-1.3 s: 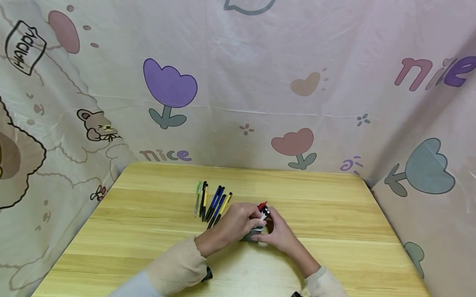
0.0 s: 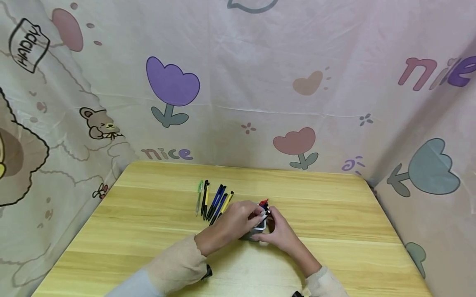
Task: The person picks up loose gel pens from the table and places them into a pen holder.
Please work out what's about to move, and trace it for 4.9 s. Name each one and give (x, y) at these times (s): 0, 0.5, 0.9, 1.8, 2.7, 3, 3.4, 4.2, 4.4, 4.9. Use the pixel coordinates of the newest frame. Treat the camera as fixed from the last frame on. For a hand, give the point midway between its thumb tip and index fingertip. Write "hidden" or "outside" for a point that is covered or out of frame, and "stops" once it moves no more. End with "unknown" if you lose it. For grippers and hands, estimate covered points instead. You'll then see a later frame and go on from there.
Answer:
clear pen with green cap: (199, 198) (199, 198) hidden hidden (201, 190) (200, 190) (195, 195) (202, 186) (207, 184) (217, 180)
left hand: (258, 217) (243, 191) (219, 182) (198, 185) (193, 190) (192, 190) (190, 189) (199, 181) (203, 179) (215, 177)

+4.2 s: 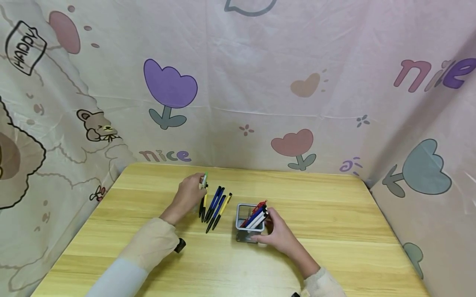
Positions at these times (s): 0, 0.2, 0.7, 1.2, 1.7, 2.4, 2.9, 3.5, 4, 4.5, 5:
clear pen with green cap: (200, 188) (205, 186) (215, 182) (229, 183) (239, 186) (254, 199) (260, 211) (262, 218) stops
left hand: (198, 183) (201, 181) (213, 179) (226, 181) (238, 184) (255, 198) (261, 208) (262, 218) (260, 222) (257, 223) (256, 222)

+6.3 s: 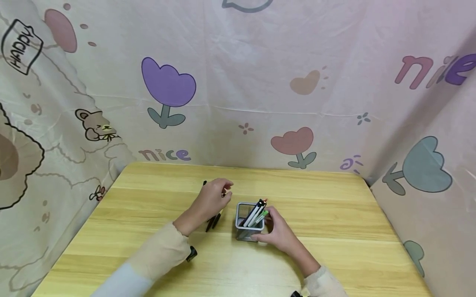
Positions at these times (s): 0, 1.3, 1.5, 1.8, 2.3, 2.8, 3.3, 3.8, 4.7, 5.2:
black pen: (205, 183) (203, 197) (203, 197) (203, 197) (200, 197) (197, 197) (202, 193) (208, 191) (225, 185) (236, 182)
left hand: (226, 190) (196, 189) (197, 190) (197, 190) (196, 190) (195, 189) (200, 184) (207, 182) (224, 181) (235, 183)

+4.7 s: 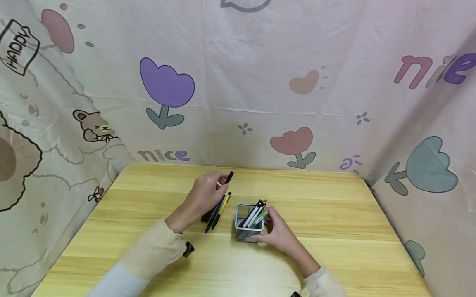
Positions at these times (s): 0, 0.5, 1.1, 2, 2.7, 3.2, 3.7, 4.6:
black pen: (222, 188) (233, 189) (251, 200) (260, 213) (261, 218) stops
left hand: (223, 182) (234, 184) (253, 198) (259, 215) (260, 222) (258, 221) (257, 222) (242, 197)

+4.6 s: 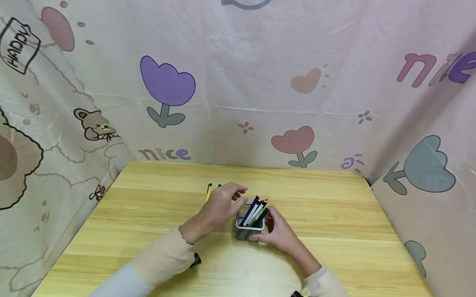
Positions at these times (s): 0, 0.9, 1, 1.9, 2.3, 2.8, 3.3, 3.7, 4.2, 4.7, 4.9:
yellow and black pen: (208, 194) hidden hidden (205, 202) (202, 202) (204, 197) (213, 192) (226, 187) (239, 186) (249, 189) (252, 192)
left hand: (243, 196) (213, 184) (210, 184) (202, 190) (201, 191) (203, 186) (214, 180) (225, 179) (239, 181) (249, 185) (252, 188)

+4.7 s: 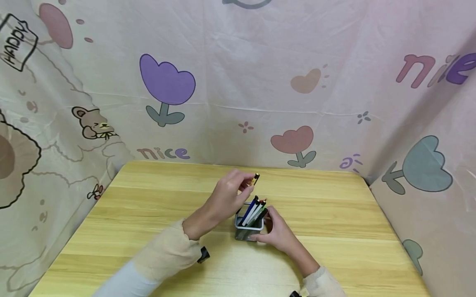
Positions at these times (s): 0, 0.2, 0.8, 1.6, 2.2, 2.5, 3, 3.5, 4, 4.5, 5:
yellow and black pen: (248, 189) (252, 191) (254, 206) (255, 211) (255, 212) (251, 216) stops
left hand: (249, 185) (252, 188) (255, 203) (254, 211) (254, 210) (246, 201) (221, 185) (209, 188) (207, 194) (204, 199) (204, 192)

